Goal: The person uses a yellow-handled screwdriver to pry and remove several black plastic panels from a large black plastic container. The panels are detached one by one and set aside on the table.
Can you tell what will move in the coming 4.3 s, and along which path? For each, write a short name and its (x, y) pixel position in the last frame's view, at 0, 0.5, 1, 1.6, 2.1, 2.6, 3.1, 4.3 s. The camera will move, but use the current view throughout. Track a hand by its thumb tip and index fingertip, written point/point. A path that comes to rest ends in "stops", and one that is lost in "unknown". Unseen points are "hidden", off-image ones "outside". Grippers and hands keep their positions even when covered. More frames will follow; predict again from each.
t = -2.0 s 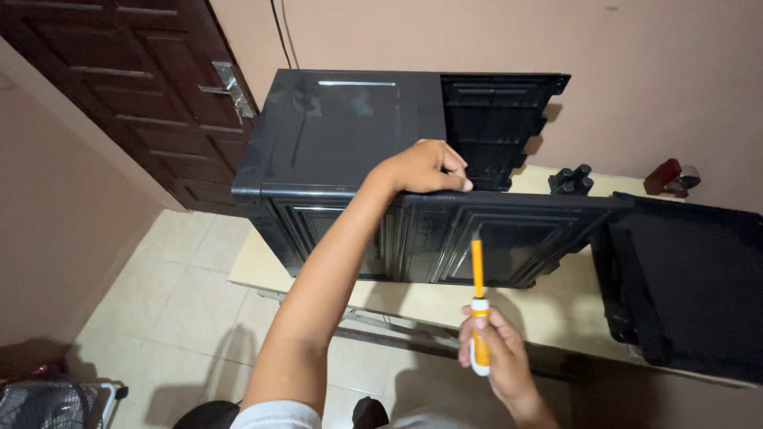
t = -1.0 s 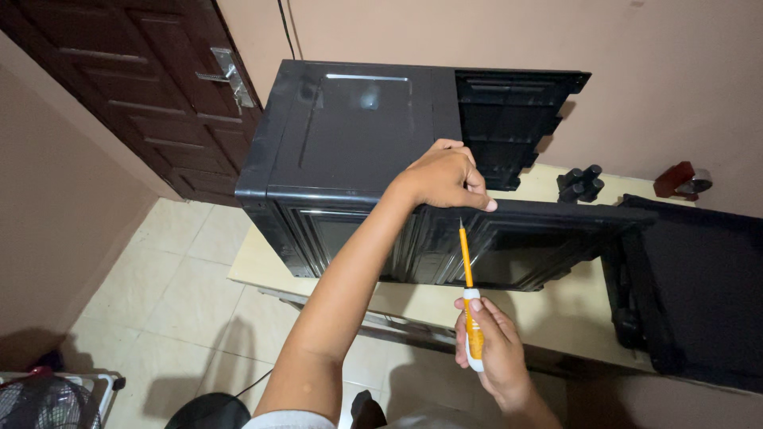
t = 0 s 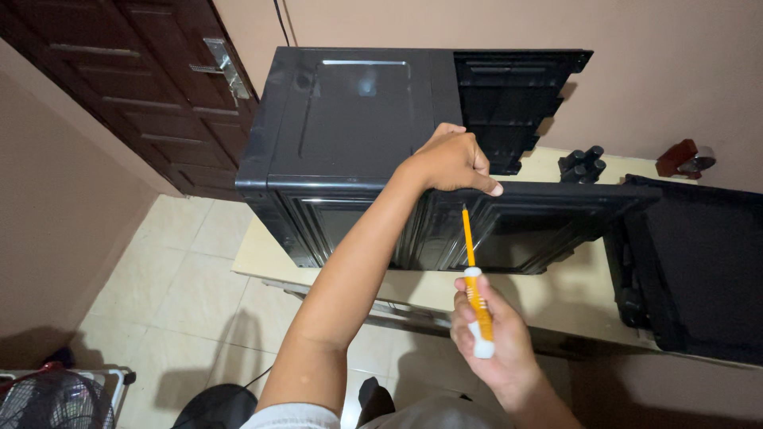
right hand: (486, 280)/(457, 288) (475, 279)/(459, 285) (480, 283)/(456, 289) (484, 284)/(461, 289) (481, 285)/(458, 291) (473, 278)/(455, 286) (491, 286)/(467, 292) (473, 284)/(472, 279)

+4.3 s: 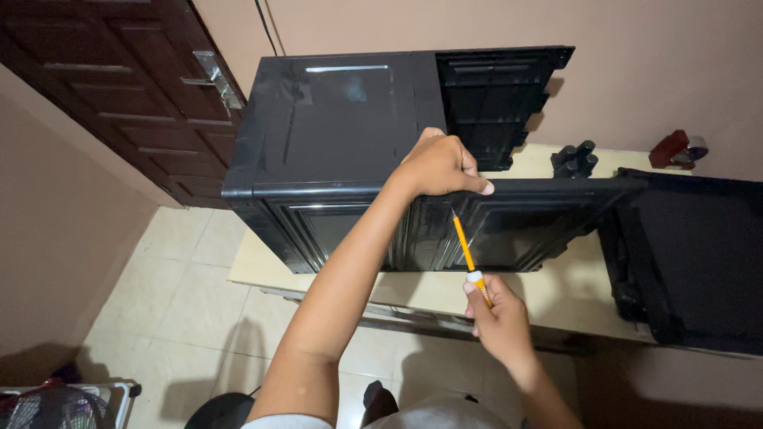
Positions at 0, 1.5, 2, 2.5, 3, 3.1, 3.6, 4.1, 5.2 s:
yellow-handled screwdriver: (475, 278) (597, 278) (687, 288) (657, 236) (641, 191) (640, 188) (625, 189) (627, 186) (499, 214)
large black plastic container: (335, 175) (340, 184) (329, 211) (339, 171) (336, 148) (333, 150) (328, 160) (338, 162) (330, 181)
black plastic side panel: (528, 226) (551, 251) (566, 229) (531, 200) (525, 175) (522, 173) (518, 178) (526, 173) (515, 155)
left hand: (488, 193)/(463, 187) (503, 214)/(462, 183) (518, 113)/(459, 97) (501, 76)/(459, 73) (480, 67)/(467, 51) (476, 72)/(462, 60) (468, 84)/(454, 83) (459, 175)/(442, 135) (439, 242)/(450, 255)
right hand: (467, 286)/(466, 281) (573, 276)/(577, 275) (649, 295)/(657, 281) (617, 240)/(626, 237) (608, 197)/(607, 197) (609, 193)/(607, 192) (601, 191)/(598, 202) (605, 188)/(604, 209) (518, 226)/(499, 209)

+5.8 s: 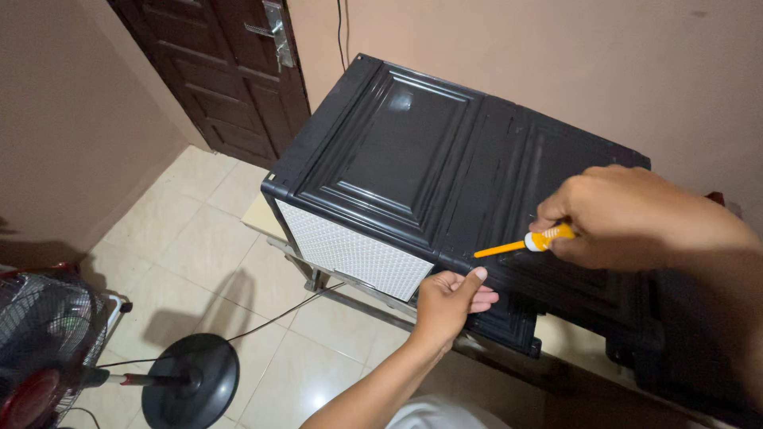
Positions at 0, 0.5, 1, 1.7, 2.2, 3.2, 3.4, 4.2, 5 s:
yellow-handled screwdriver: (534, 242) (516, 231) (538, 235) (517, 228) (541, 228) (635, 285) (654, 283) (654, 290) (657, 299)
black plastic side panel: (558, 185) (554, 253) (550, 256) (555, 257) (563, 252) (562, 215) (564, 215) (564, 216) (564, 221)
left hand: (480, 270)/(483, 286) (478, 269)/(480, 285) (476, 266)/(477, 283) (479, 267)/(481, 283) (476, 265)/(479, 280) (511, 232)/(487, 180) (513, 236)/(486, 182) (506, 226)/(484, 179) (502, 221)/(484, 178)
right hand: (553, 249)/(545, 241) (527, 234)/(516, 222) (554, 244)/(538, 230) (544, 222)/(521, 220) (554, 237)/(536, 220) (634, 292)/(623, 287) (638, 292)/(633, 287) (632, 298)/(632, 290) (635, 305)/(624, 296)

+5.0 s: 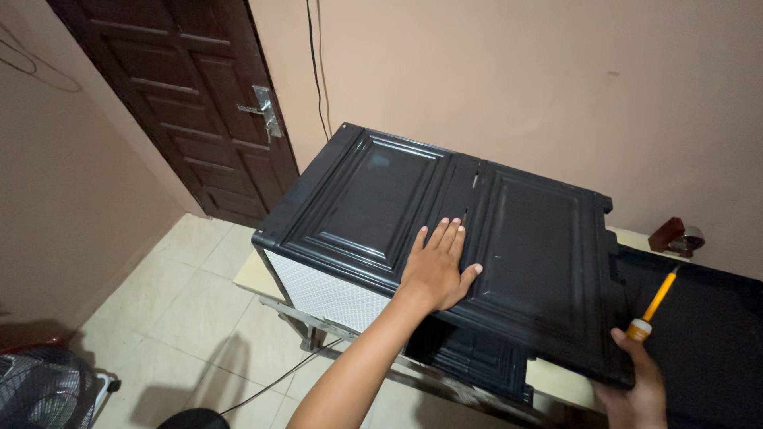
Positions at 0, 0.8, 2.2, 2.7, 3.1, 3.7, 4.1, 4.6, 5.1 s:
yellow-handled screwdriver: (640, 328) (642, 322) (645, 310) (648, 318) (634, 327) (645, 353) (523, 347) (491, 338) (481, 321)
left hand: (479, 264)/(459, 225) (481, 268)/(461, 227) (491, 269)/(458, 225) (487, 267)/(457, 226) (475, 253)/(463, 227) (461, 213)/(465, 197) (480, 177)/(478, 158) (509, 169)/(487, 166) (517, 168)/(489, 173)
right hand: (621, 336)/(610, 327) (621, 329)/(614, 322) (624, 316)/(622, 312) (627, 327)/(625, 321) (631, 336)/(618, 328) (640, 382)/(638, 365) (542, 382)/(547, 358) (505, 384)/(515, 351) (479, 350)/(501, 340)

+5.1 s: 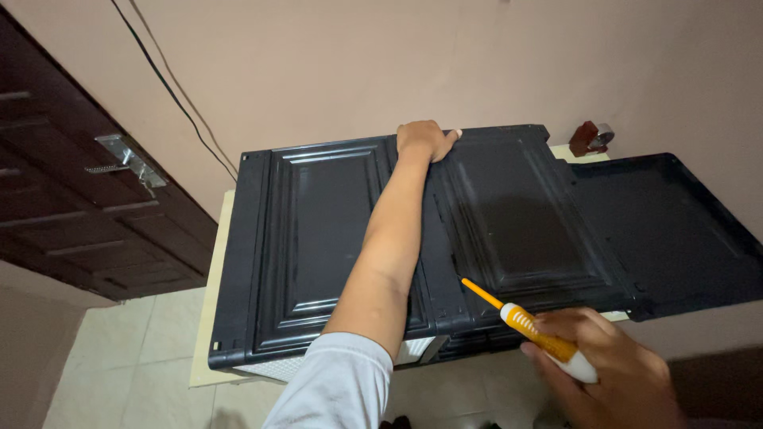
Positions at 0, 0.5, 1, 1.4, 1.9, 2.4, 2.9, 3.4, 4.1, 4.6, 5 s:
yellow-handled screwdriver: (515, 316) (528, 316) (480, 276) (485, 281) (519, 255) (534, 250) (499, 196) (489, 186) (615, 165) (556, 172) (530, 143)
large black plastic container: (328, 244) (331, 247) (330, 244) (329, 246) (329, 246) (325, 243) (328, 252) (328, 253) (323, 254) (317, 253) (357, 261)
black plastic side panel: (521, 214) (521, 214) (521, 214) (521, 214) (521, 214) (521, 214) (521, 214) (521, 214) (521, 214) (521, 214) (542, 212)
left hand: (460, 131)/(432, 144) (464, 131)/(436, 143) (462, 128)/(433, 138) (464, 127)/(435, 136) (464, 126)/(434, 141) (459, 125)/(432, 138) (446, 126)/(438, 131) (449, 127)/(434, 138) (446, 129)/(431, 139) (442, 144)/(424, 133) (541, 329)/(552, 256)
right hand: (529, 349)/(543, 326) (547, 357)/(552, 332) (475, 248)/(495, 242) (526, 272)/(510, 277) (530, 258)/(517, 241) (548, 267)/(549, 249) (502, 200)/(514, 188) (499, 190)/(501, 180) (633, 188)/(630, 180) (575, 177)/(556, 182) (546, 150)/(539, 148)

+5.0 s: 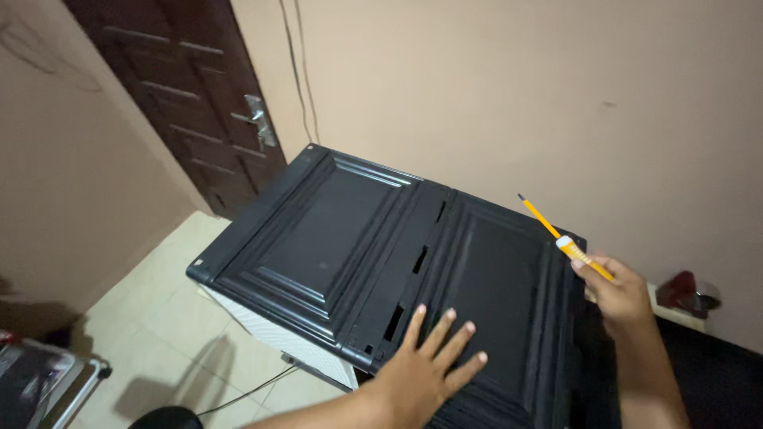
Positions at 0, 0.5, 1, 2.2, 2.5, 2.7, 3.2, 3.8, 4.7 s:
yellow-handled screwdriver: (566, 245) (509, 196) (472, 177) (640, 326) (654, 331) (679, 350) (741, 401) outside outside
black plastic side panel: (497, 304) (511, 325) (497, 327) (508, 319) (504, 320) (525, 343) (590, 343) (527, 407) outside
left hand: (443, 413)/(490, 352) (446, 421)/(484, 365) (446, 423)/(483, 369) (457, 401)/(482, 367) (454, 417)/(480, 371) (485, 419)/(504, 392) outside/(492, 355) (436, 408)/(436, 404) (595, 427)/(576, 411)
right hand: (576, 260)/(576, 256) (525, 201)/(527, 185) (479, 180)/(482, 162) (615, 331)/(610, 343) (600, 336)/(611, 337) (620, 353)/(632, 339) (675, 404)/(686, 396) outside outside

